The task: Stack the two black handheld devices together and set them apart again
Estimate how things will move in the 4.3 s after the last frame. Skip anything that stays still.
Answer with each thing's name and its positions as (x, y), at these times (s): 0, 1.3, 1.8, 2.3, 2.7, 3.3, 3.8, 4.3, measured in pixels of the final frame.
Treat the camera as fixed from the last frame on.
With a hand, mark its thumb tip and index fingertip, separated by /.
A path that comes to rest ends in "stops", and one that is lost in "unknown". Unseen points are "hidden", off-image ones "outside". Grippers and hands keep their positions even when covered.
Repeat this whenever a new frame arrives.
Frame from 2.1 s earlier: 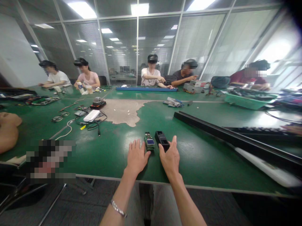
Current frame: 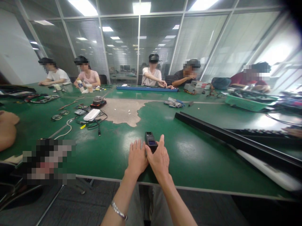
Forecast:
black handheld device casing: (151, 141) (152, 141) (152, 139) (158, 136) (165, 139) stops
right hand: (148, 145)/(163, 135) (148, 143)/(165, 134) (150, 141)/(166, 132) (156, 138)/(174, 130) (163, 141)/(180, 134) (163, 144)/(179, 136) stops

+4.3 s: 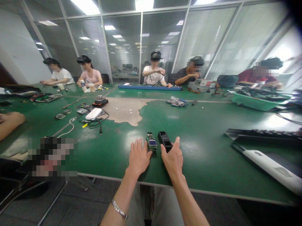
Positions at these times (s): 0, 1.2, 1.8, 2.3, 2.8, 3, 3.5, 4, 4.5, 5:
black handheld device casing: (165, 141) (154, 138) (151, 141) (152, 141) (152, 142) (152, 142) (153, 139) (161, 137) (166, 140) (165, 142)
right hand: (164, 145)/(179, 137) (152, 139)/(169, 130) (149, 145)/(164, 134) (147, 144)/(163, 134) (148, 144)/(162, 136) (148, 144)/(162, 135) (150, 142)/(165, 132) (158, 140)/(175, 132) (163, 142)/(180, 134) (162, 146)/(177, 138)

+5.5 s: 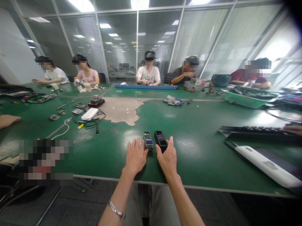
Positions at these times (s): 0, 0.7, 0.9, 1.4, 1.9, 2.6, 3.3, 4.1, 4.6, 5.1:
black handheld device casing: (161, 141) (161, 141) (161, 141) (162, 139) (160, 137) (150, 136) (149, 140) (149, 140) (149, 140) (151, 137)
right hand: (158, 145)/(171, 137) (158, 145)/(171, 137) (158, 145)/(171, 137) (159, 143)/(174, 135) (158, 141)/(173, 132) (147, 139)/(161, 130) (146, 143)/(160, 134) (145, 143)/(160, 134) (146, 143)/(159, 134) (147, 140)/(164, 131)

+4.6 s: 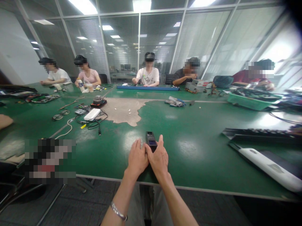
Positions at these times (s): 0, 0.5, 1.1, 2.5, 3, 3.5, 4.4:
black handheld device casing: (151, 141) (154, 138) (164, 139) (163, 142) stops
right hand: (148, 144)/(162, 135) (151, 141)/(167, 132) (162, 142)/(177, 135) (160, 148)/(174, 138) (161, 149)/(174, 138) (179, 140)/(173, 137) (161, 144)/(171, 133)

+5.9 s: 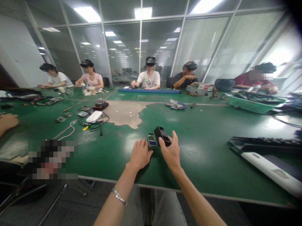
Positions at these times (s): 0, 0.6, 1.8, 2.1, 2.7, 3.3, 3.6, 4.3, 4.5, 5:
black handheld device casing: (163, 137) (153, 138) (153, 142) (153, 141) (153, 142) (153, 142) (154, 140) (165, 142) (164, 143) (163, 143)
left hand: (152, 151)/(150, 143) (150, 152)/(149, 140) (146, 152)/(144, 138) (147, 152)/(146, 139) (148, 152)/(146, 142) (149, 152)/(149, 143) (149, 152)/(150, 145) (152, 153)/(151, 144) (151, 153)/(150, 144) (151, 152)/(149, 142)
right hand: (161, 138)/(174, 131) (149, 138)/(163, 130) (149, 144)/(162, 135) (148, 145)/(163, 136) (149, 146)/(163, 136) (150, 145)/(162, 136) (150, 144)/(163, 135) (164, 143)/(178, 138) (162, 145)/(176, 139) (169, 145)/(172, 139)

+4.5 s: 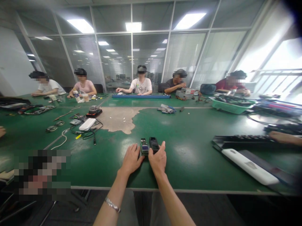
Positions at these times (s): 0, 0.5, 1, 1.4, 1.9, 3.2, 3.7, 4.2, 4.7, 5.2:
black handheld device casing: (154, 146) (153, 146) (153, 146) (154, 146) (155, 147) (145, 141) (144, 142) (143, 146) stops
right hand: (152, 148)/(165, 141) (158, 147)/(161, 142) (164, 145)/(168, 142) (151, 150)/(162, 140) (153, 151)/(164, 142) (144, 143)/(155, 133) (142, 144)/(152, 134) (142, 149)/(151, 138) stops

